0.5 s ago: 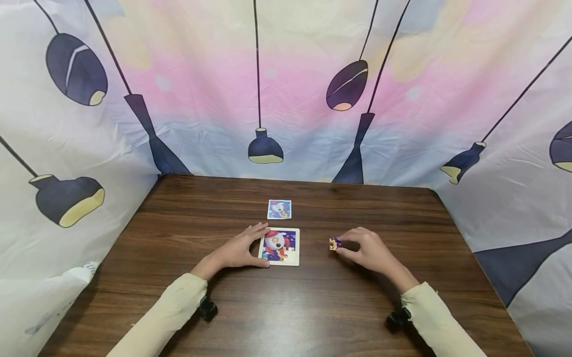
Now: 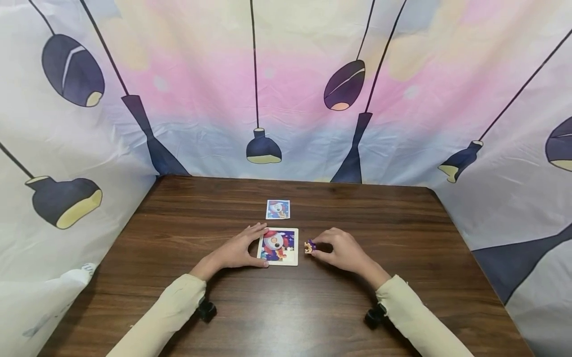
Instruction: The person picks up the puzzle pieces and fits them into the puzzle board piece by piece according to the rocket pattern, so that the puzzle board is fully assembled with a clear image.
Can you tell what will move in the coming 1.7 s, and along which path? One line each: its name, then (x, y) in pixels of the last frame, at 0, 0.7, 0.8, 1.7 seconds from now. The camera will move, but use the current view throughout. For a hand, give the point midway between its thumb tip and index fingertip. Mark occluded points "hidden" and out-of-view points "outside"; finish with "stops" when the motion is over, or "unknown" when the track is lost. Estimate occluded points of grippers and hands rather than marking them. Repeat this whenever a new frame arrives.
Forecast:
purple and orange jigsaw puzzle piece: (309, 247) (289, 254) stops
right hand: (305, 249) (285, 256) stops

